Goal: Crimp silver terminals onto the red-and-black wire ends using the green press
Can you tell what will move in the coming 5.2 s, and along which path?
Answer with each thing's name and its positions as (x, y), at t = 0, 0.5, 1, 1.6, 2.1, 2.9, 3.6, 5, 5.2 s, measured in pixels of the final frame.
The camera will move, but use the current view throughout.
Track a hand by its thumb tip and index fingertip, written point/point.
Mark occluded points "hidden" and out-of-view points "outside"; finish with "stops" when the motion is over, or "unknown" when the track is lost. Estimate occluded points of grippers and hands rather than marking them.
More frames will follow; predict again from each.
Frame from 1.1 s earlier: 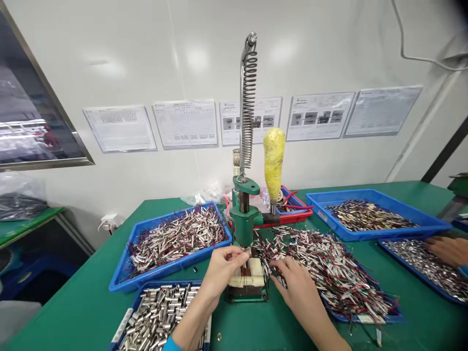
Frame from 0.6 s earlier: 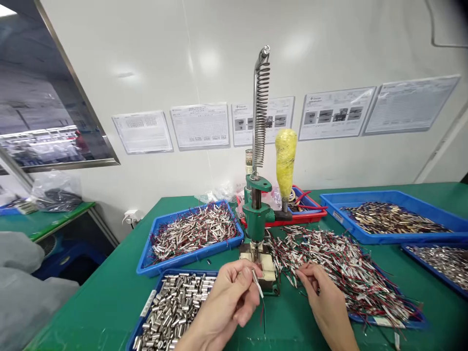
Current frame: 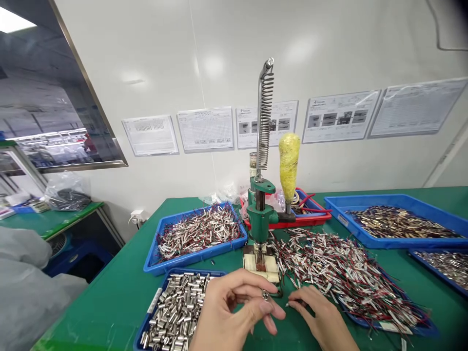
red-and-black wire with white sleeve: (290, 304) (288, 297) (289, 295) (269, 259) (262, 254) (263, 255) (260, 260) hidden hidden
silver cylindrical terminal: hidden hidden hidden (229, 278) (246, 250) (260, 245) (260, 251) hidden hidden
yellow-wrapped press lever: (289, 159) (289, 159) (289, 159) (289, 159) (289, 159) (289, 159) (328, 194) (290, 157) (290, 157)
left hand: (274, 302)/(275, 293) (204, 266)/(209, 264) unknown
right hand: (290, 298)/(291, 305) (291, 296)/(293, 301) (293, 296)/(295, 299) (271, 259)/(272, 268) (262, 255)/(267, 270) (264, 257)/(266, 268) (327, 168)/(293, 178) (301, 284)/(297, 280) (300, 287)/(293, 278)

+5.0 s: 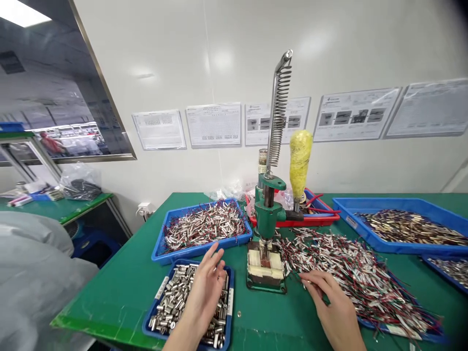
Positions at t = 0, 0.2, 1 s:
left hand: (218, 254)/(216, 243) (218, 261)/(222, 258) (210, 278)/(218, 277)

